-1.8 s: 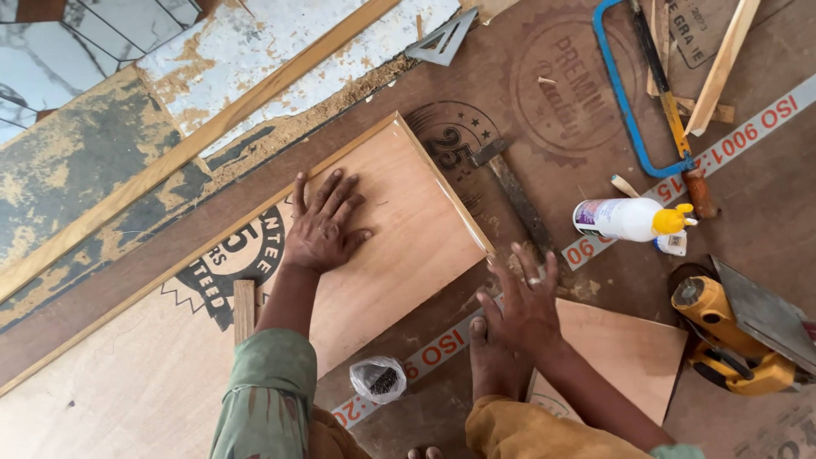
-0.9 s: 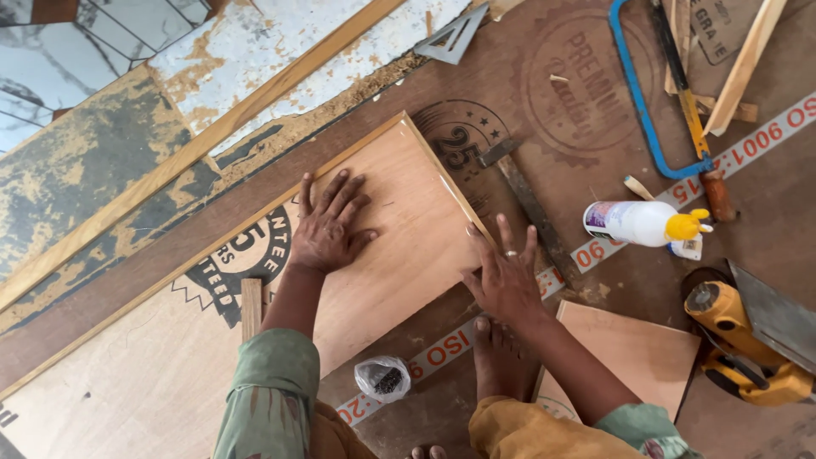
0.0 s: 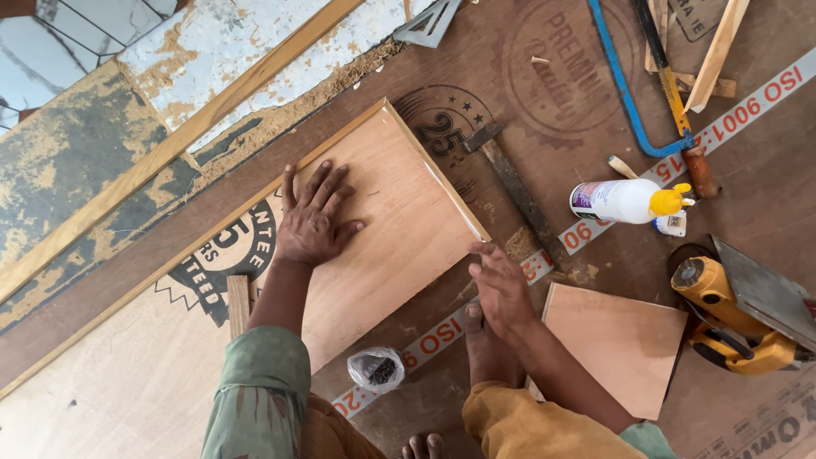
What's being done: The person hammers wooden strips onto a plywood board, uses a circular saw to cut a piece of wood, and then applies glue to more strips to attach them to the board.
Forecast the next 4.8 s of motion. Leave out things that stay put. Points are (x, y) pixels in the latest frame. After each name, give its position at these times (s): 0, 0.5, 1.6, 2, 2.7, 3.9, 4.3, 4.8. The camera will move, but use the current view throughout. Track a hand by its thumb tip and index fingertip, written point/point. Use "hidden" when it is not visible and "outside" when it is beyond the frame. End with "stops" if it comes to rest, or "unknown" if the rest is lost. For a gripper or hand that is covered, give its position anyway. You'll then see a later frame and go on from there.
small wood splinter: (539, 60) (539, 60) (539, 60) (539, 60) (545, 46) (352, 107) (364, 105) hidden
right hand: (475, 268)/(482, 258) (467, 295)/(473, 276) (479, 289)/(486, 253) (405, 188)/(400, 150) (551, 55)/(557, 25) (384, 102)/(381, 98) (390, 108)/(400, 102) (401, 104)/(398, 104)

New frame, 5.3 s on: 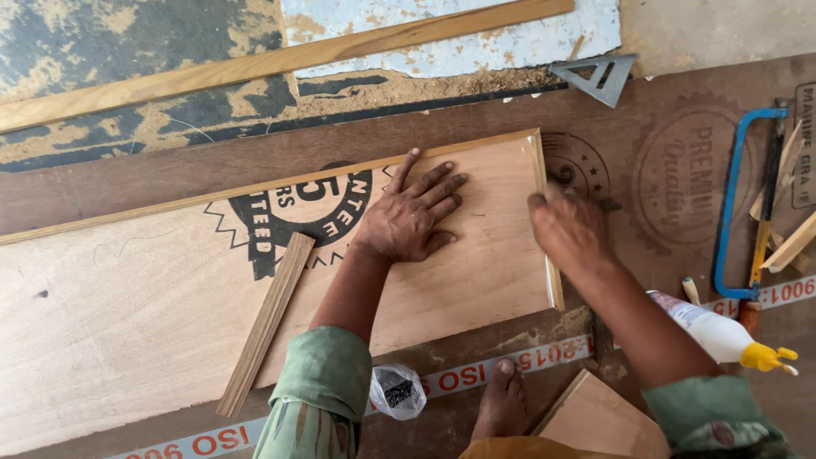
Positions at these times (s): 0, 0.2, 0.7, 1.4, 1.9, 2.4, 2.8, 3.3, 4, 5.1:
small wood splinter: hidden hidden hidden (553, 204) (534, 183) (508, 211) (502, 206) (457, 206) (481, 211) (528, 135)
left hand: (458, 240)/(456, 199) (460, 238)/(457, 196) (460, 233)/(457, 194) (471, 237)/(484, 192) (484, 226)/(480, 222) (505, 220)/(509, 208) (498, 213)/(497, 201) (458, 210)/(451, 209) (477, 217)/(474, 198) (420, 205)/(424, 185)
right hand: (553, 206)/(548, 201) (553, 251)/(551, 245) (566, 324)/(565, 323) (562, 210)/(557, 199) (548, 192)/(543, 183) (524, 211)/(533, 197) (524, 227)/(541, 189) (526, 179)/(513, 154) (494, 215)/(492, 203) (545, 139)/(535, 142)

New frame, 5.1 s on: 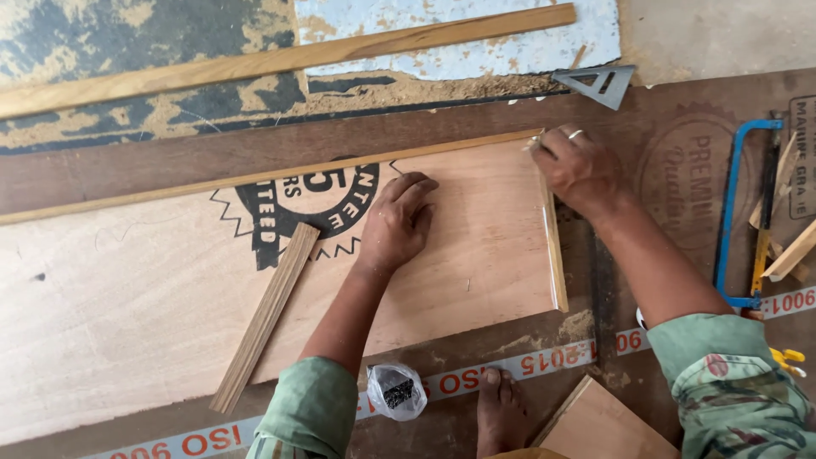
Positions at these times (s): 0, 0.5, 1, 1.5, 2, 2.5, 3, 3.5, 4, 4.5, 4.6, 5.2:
short layered plywood strip: (265, 317) (265, 317) (265, 317) (265, 317) (265, 317) (265, 317) (265, 317) (265, 317) (265, 317) (265, 317) (265, 317) (238, 306)
small wood splinter: (533, 143) (538, 139) (534, 141) (542, 196) (550, 251) (559, 307) (504, 286) hidden hidden hidden hidden hidden
left hand: (429, 206)/(433, 186) (430, 209)/(434, 193) (428, 208)/(433, 194) (426, 212)/(433, 194) (428, 213)/(433, 189) (454, 230)/(470, 212) (509, 305)/(510, 291) (461, 310)/(475, 297) (380, 288)/(377, 282) (384, 290)/(380, 285) (384, 288)/(380, 283) (237, 358)/(235, 349)
right hand: (547, 150)/(538, 152) (540, 143)/(543, 132) (540, 136)/(540, 135) (542, 184)/(542, 181) (549, 271)/(551, 265) (565, 313)/(561, 307) (524, 294)/(531, 278) (517, 343)/(525, 288) (503, 348)/(502, 335) (519, 348)/(514, 338) (520, 356)/(517, 339) (470, 195)/(488, 158)

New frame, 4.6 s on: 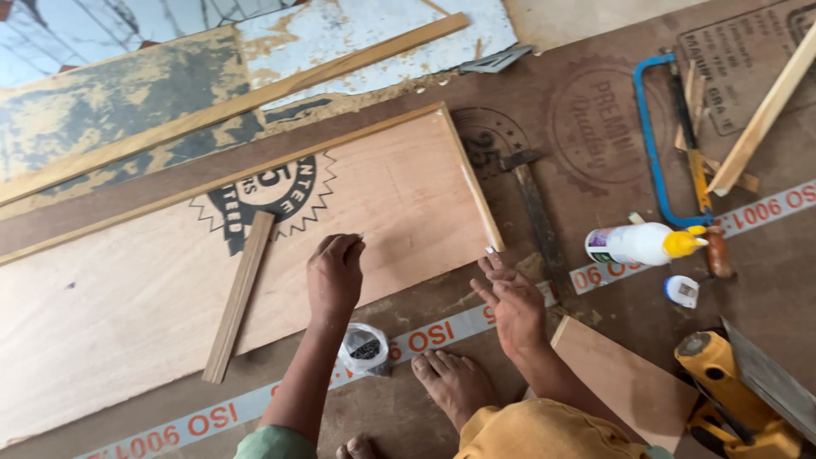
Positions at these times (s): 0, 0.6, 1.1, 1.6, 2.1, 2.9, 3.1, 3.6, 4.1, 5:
long plywood board with wooden edging: (199, 283) (199, 283) (199, 283) (199, 283) (199, 283) (199, 283) (199, 283) (199, 283) (173, 275) (92, 339)
short layered plywood strip: (238, 296) (246, 278) (238, 284) (231, 284) (227, 285) (230, 283) (229, 281) (181, 360) (208, 455) outside
left hand: (359, 242)/(356, 239) (256, 324)/(254, 319) (248, 341)/(248, 328) (245, 341)/(246, 330) (244, 340)/(245, 329) (244, 339)/(244, 328) (245, 335)/(246, 325) (230, 394)/(238, 386) (257, 387)/(221, 395) (197, 334)/(201, 312)
right hand: (499, 288)/(493, 273) (431, 163)/(438, 128) (465, 138)/(454, 116) (464, 128)/(453, 108) (455, 141)/(449, 109) (443, 115)/(460, 82) (448, 118)/(466, 88) (462, 105)/(470, 77) (290, 122)/(285, 101) (239, 148)/(253, 117)

